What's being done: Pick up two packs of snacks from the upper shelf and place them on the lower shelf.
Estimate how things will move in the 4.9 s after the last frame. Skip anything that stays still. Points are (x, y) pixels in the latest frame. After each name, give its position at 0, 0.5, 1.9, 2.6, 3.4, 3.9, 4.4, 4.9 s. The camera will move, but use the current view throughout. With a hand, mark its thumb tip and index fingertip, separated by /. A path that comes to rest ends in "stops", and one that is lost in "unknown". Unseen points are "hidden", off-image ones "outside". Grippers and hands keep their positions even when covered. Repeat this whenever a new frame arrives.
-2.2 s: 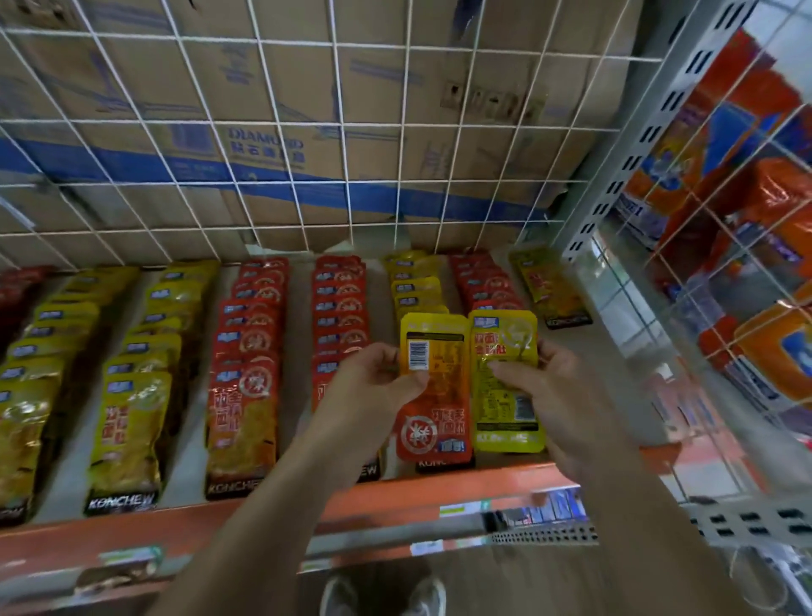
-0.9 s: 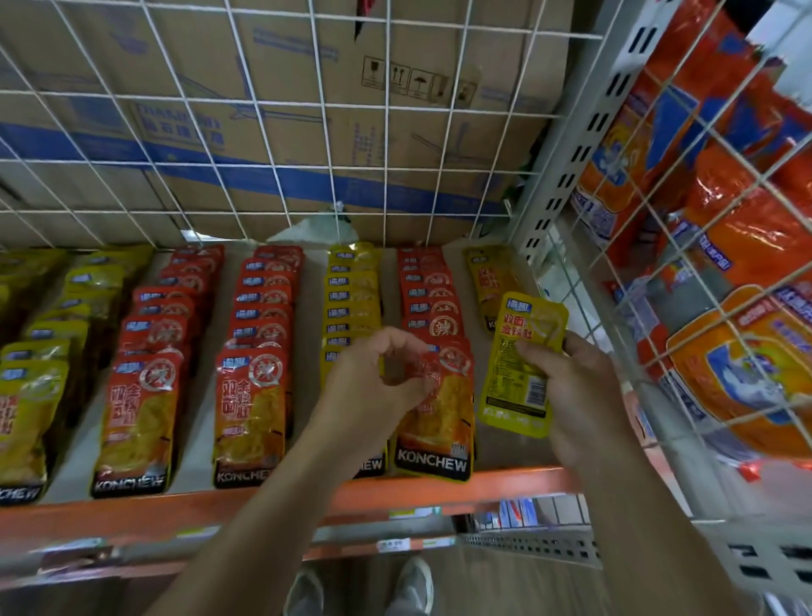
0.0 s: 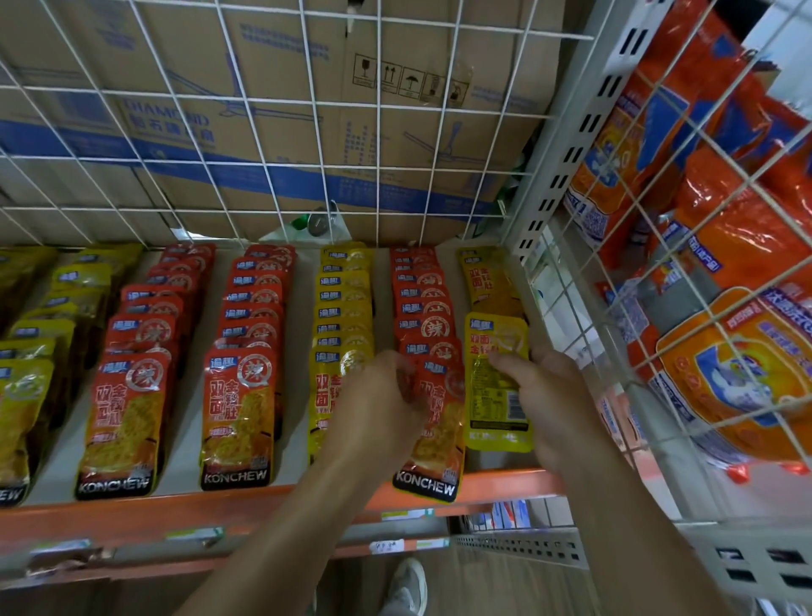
red snack pack: (435, 429) (432, 424) (432, 405) (434, 409) (433, 409) (432, 408) (432, 398) (434, 410)
yellow snack pack: (497, 381) (490, 377) (480, 360) (482, 365) (484, 365) (480, 364) (480, 355) (486, 372)
left hand: (424, 387)/(415, 363) (420, 379)/(414, 358) (426, 372)/(424, 344) (414, 360)/(410, 370) (404, 348)/(397, 367) (410, 344)/(412, 351) (412, 340)/(415, 351) (406, 364)/(405, 388)
right hand: (485, 350)/(478, 343) (482, 350)/(474, 348) (478, 338)/(469, 331) (478, 344)/(470, 335) (478, 351)/(470, 337) (474, 350)/(466, 343) (478, 340)/(468, 328) (483, 352)/(477, 343)

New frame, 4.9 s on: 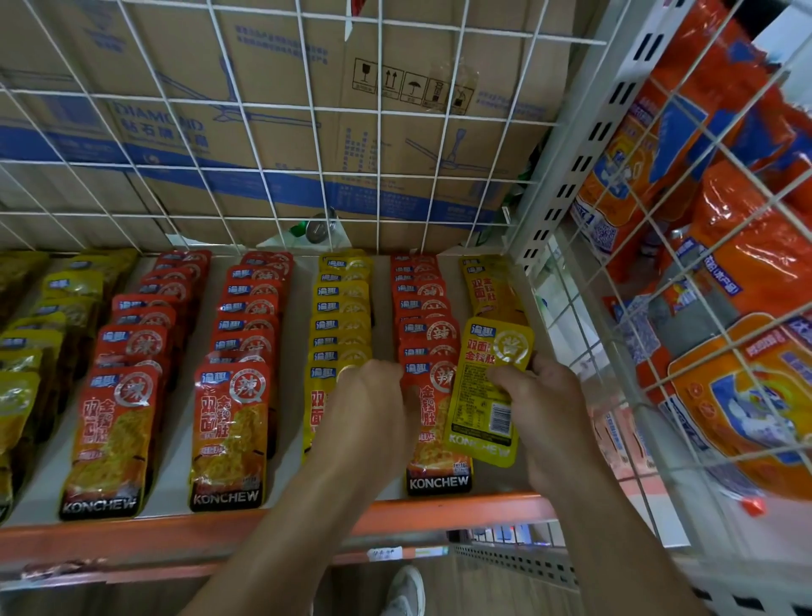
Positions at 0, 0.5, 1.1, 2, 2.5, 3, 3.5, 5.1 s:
yellow snack pack: (488, 390) (486, 393) (488, 385) (511, 345) (526, 334) (514, 315) (514, 313) (501, 309)
left hand: (405, 380)/(404, 407) (416, 379)/(414, 381) (420, 368)/(416, 369) (505, 334)/(521, 331) (508, 324)/(519, 307) (516, 296)/(525, 311) (493, 295)/(502, 310) (211, 300)/(225, 268)
right hand: (485, 369)/(480, 359) (482, 370)/(474, 360) (483, 361)/(477, 352) (525, 317)/(505, 325) (537, 313)/(511, 316) (520, 298)/(506, 295) (524, 295)/(519, 289) (285, 299)/(292, 250)

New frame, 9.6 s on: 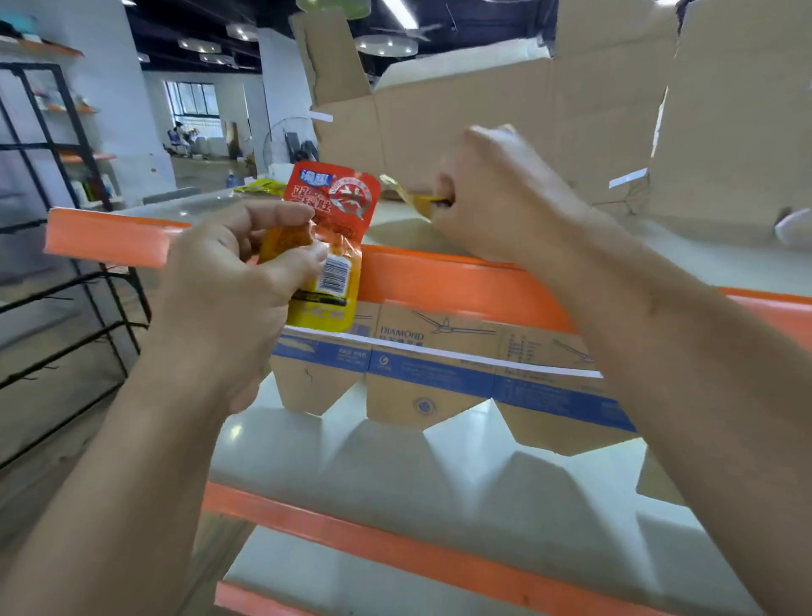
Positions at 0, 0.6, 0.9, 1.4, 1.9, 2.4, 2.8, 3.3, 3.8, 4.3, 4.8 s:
red snack pack: (322, 246) (528, 498) (696, 573) outside outside outside outside outside outside outside outside
yellow snack pack: (412, 197) (631, 463) (800, 584) outside outside outside outside outside outside outside outside
left hand: (338, 248)/(316, 220) (541, 529)/(504, 440) (702, 598)/(701, 521) outside outside outside outside outside outside outside outside
right hand: (451, 191)/(465, 202) (656, 527)/(705, 536) outside outside outside outside outside outside outside outside outside

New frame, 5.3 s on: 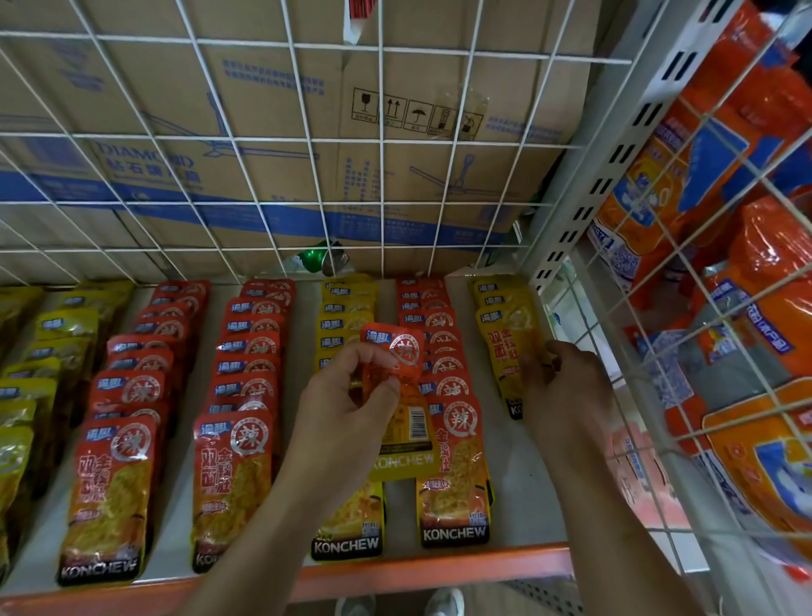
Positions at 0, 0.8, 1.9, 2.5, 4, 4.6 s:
red snack pack: (401, 401) (389, 400) (158, 493) (88, 503) (195, 502) (226, 508)
left hand: (394, 375)/(402, 370) (386, 372)/(391, 367) (193, 500)/(181, 433) (62, 478)/(75, 440) (168, 452)/(187, 447) (195, 463)/(212, 447)
right hand: (529, 350)/(545, 338) (488, 365)/(546, 347) (153, 466)/(158, 442) (108, 470)/(82, 462) (208, 448)/(205, 449) (244, 453)/(262, 440)

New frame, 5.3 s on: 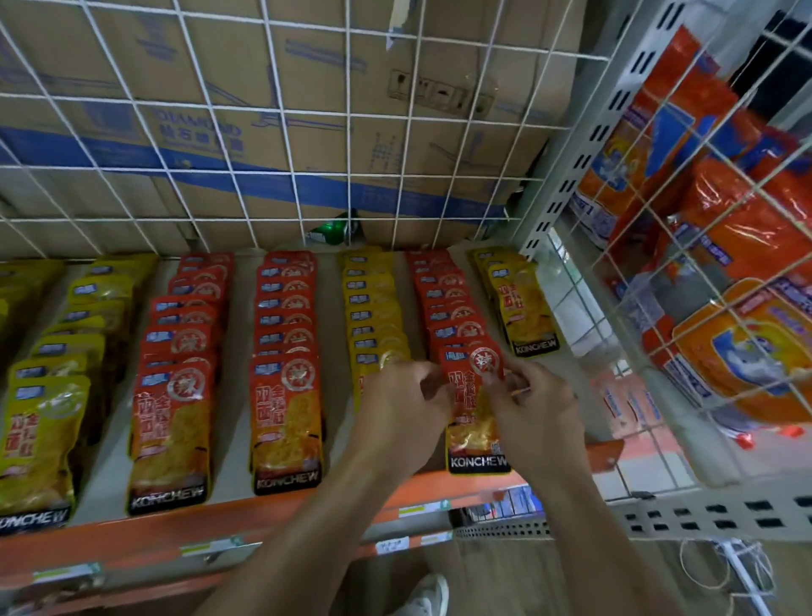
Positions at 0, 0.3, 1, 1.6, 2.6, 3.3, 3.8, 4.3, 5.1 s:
red snack pack: (473, 406) (484, 389) (481, 398) (481, 397) (480, 399) (477, 398) (477, 398) hidden hidden
left hand: (456, 375)/(462, 384) (462, 368)/(467, 370) (460, 374)/(462, 386) (461, 374)/(460, 383) (452, 367)/(450, 377) (457, 372)/(460, 372) (462, 377)/(461, 374) (351, 373)/(333, 330) outside
right hand: (487, 367)/(487, 355) (496, 354)/(498, 340) (485, 369)/(494, 366) (484, 371)/(494, 367) (494, 358)/(496, 367) (494, 363)/(498, 359) (495, 368)/(496, 362) (413, 360)/(434, 302) outside

